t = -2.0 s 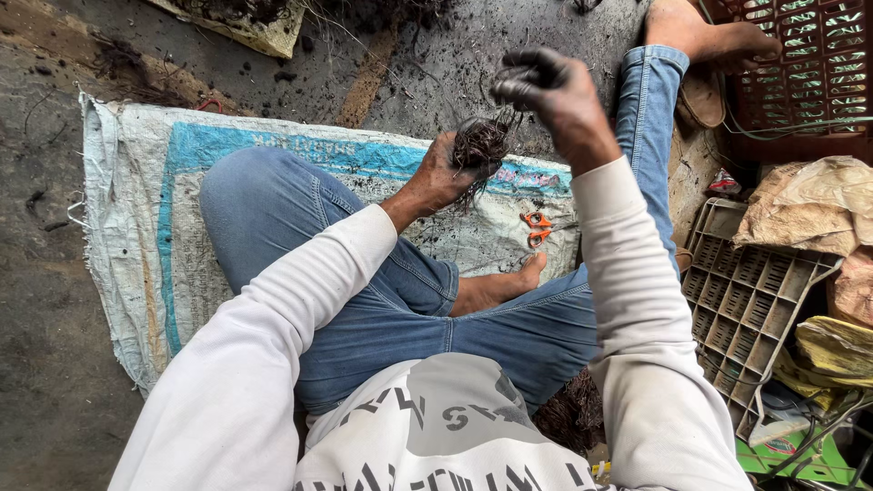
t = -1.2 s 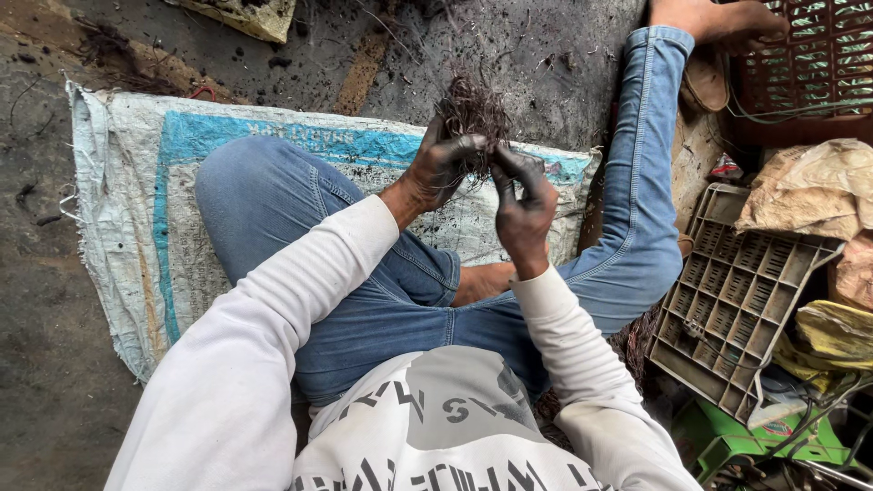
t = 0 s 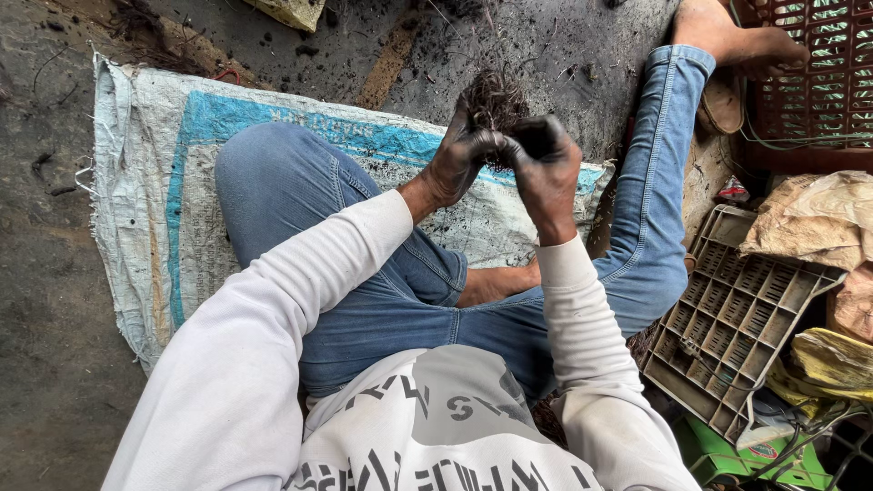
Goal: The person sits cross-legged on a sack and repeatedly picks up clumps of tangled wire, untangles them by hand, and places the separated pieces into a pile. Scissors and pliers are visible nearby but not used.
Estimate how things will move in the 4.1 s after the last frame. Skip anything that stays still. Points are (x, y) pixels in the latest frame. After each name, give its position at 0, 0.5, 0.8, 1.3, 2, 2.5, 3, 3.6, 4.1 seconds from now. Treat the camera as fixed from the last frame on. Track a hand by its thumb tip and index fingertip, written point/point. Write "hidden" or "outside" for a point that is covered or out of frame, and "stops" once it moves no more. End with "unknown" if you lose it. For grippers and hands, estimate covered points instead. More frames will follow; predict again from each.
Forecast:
small ball of tangled dark wire: (495, 106) (493, 125) (492, 133) (507, 124) (507, 119) (497, 117) (512, 121) (510, 112) (491, 120)
left hand: (496, 137)/(497, 100) (502, 132)/(494, 112) (488, 143)/(505, 116) (522, 143)/(506, 118) (516, 160)/(516, 126) (518, 139)/(516, 105) (527, 150)/(508, 100) (528, 164)/(503, 94) (504, 132)/(473, 115)
right hand: (503, 140)/(511, 136) (519, 111)/(521, 90) (447, 52)/(438, 21) (559, 95)/(542, 91) (530, 186)/(515, 169) (510, 132)/(514, 103) (549, 129)/(523, 116) (569, 174)/(575, 166) (544, 172)/(547, 146)

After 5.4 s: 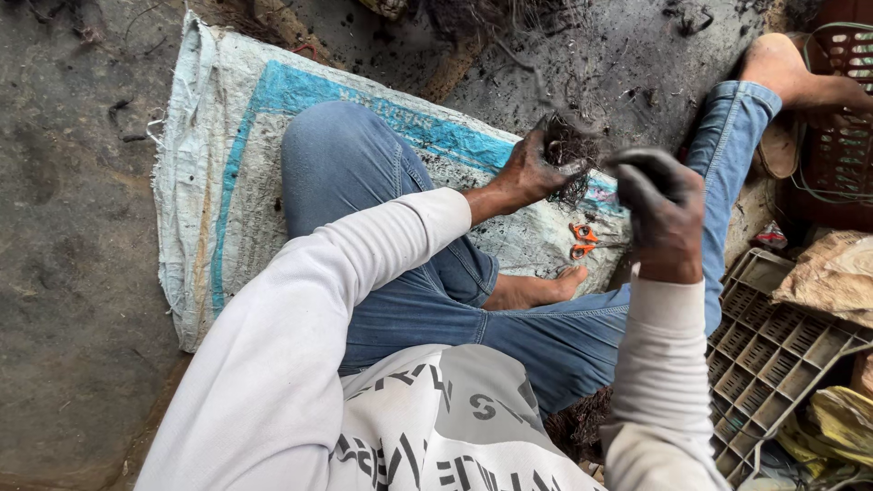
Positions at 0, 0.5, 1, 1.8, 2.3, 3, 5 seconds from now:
small ball of tangled dark wire: (573, 147) (560, 153) (565, 154) (559, 159) (553, 186) (561, 163) (553, 170)
long stiff dark wire piece: (535, 79) (579, 131) (567, 136) (540, 103) hidden hidden hidden
left hand: (579, 175)/(562, 134) (575, 186)/(558, 124) (576, 200)/(560, 135) (584, 173)/(556, 129) (563, 173)/(560, 145) (573, 173)/(554, 155) (556, 192)/(543, 173)
right hand: (619, 170)/(613, 157) (651, 204)/(641, 208) (634, 212)/(624, 209) (604, 215)/(610, 200) (501, 96)/(521, 83) (629, 71)/(615, 58) (483, 20)/outside

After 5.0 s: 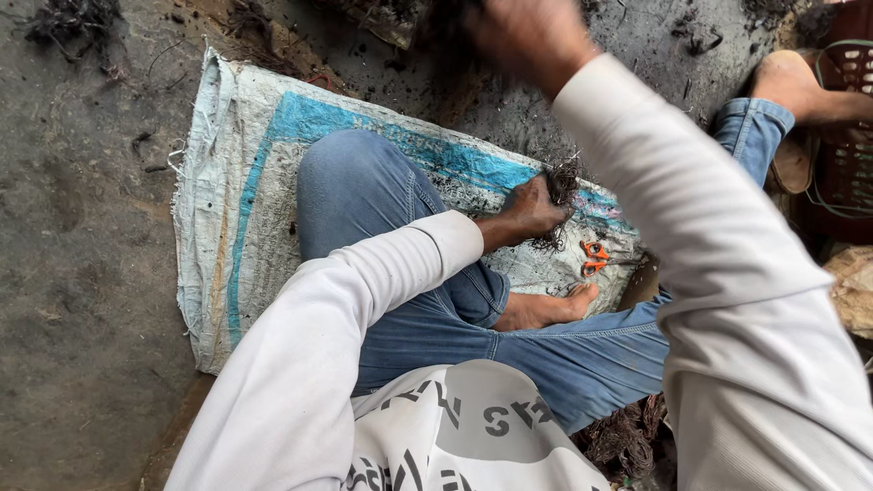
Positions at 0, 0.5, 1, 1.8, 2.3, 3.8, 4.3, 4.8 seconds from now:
small ball of tangled dark wire: (561, 191) (575, 203) (580, 209) (587, 208) (592, 195) (603, 207) (592, 214) (589, 215)
left hand: (564, 213)/(551, 193) (567, 225)/(555, 182) (592, 238)/(591, 198) (581, 185)/(596, 188) (577, 177)/(584, 172) (543, 209)/(542, 204) (580, 224)/(575, 220) (575, 238)/(562, 227)

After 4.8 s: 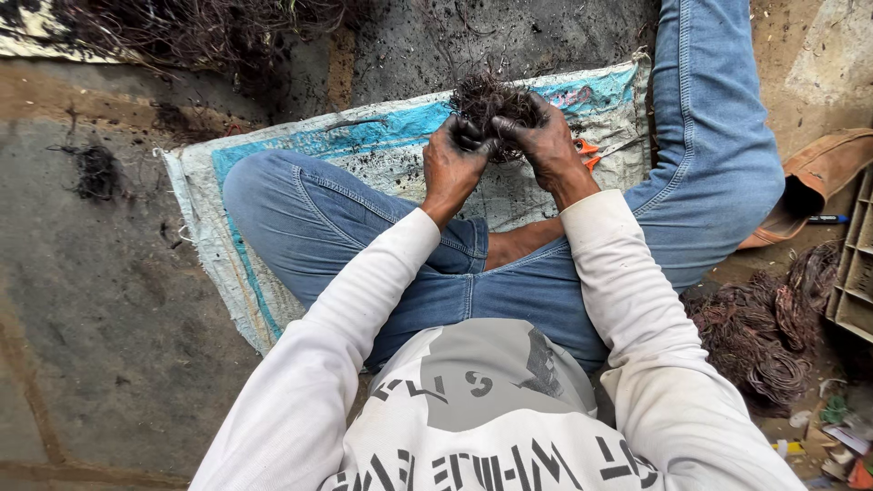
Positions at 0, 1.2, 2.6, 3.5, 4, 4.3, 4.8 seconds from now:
small ball of tangled dark wire: (492, 112) (464, 154) (450, 126) (473, 123) (484, 137) (474, 127) (476, 130)
left hand: (495, 144)/(476, 141) (468, 145)/(438, 129) (462, 134)/(433, 106) (477, 134)/(455, 101) (498, 151)/(483, 105) (489, 131)/(471, 107) (486, 127)/(461, 124)
right hand: (498, 123)/(500, 104) (514, 85)/(513, 50) (420, 161)/(425, 112) (440, 0)/outside outside (446, 29)/(452, 44) (472, 33)/(450, 26)

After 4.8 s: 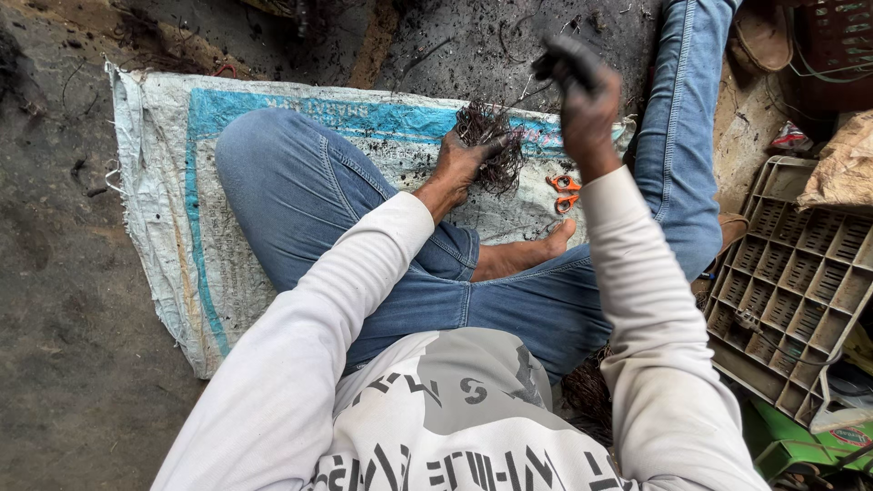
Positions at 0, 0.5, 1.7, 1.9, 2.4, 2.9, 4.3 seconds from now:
small ball of tangled dark wire: (488, 143) (488, 113) (488, 104) (510, 108) (499, 105) (482, 112) (493, 118)
left hand: (506, 144)/(468, 133) (492, 129)/(498, 110) (492, 117)/(485, 98) (441, 100)/(409, 63) (405, 62)/(405, 59) (405, 33)/(403, 30) (396, 25)/outside
right hand: (563, 58)/(544, 44) (507, 153)/(493, 124) (503, 103)/(503, 99) (527, 90)/(523, 87) (510, 90)/(530, 89) (469, 96)/(530, 61) (476, 53)/(456, 62)

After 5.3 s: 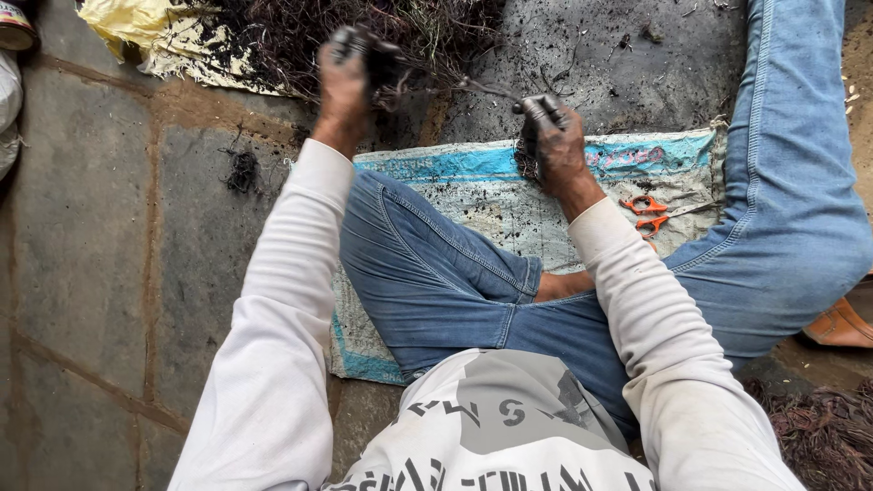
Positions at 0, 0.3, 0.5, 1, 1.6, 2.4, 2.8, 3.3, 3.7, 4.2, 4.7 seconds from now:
thin wire strand with black coating: (471, 86) (465, 90) (481, 95) (490, 98) (497, 101) (512, 93) (510, 61) (509, 46) (528, 48) (504, 38) (492, 49)
left hand: (364, 41)/(367, 43) (311, 20)/(319, 17) (343, 39)/outside (463, 89)/(465, 86) (497, 95)/(496, 91) (481, 90)/(484, 91) (486, 60)/(490, 68) (484, 36)/(496, 60) (523, 56)/(519, 47) (482, 44)/(487, 36) (477, 39)/(488, 44)
right hand: (530, 106)/(520, 115) (524, 111)/(517, 124) (529, 107)/(518, 114) (526, 110)/(518, 116) (495, 123)/(493, 112) (556, 84)/(554, 86) (635, 63)/(643, 60) (522, 52)/(525, 46) (532, 46)/(534, 37) (606, 20)/(619, 2) outside

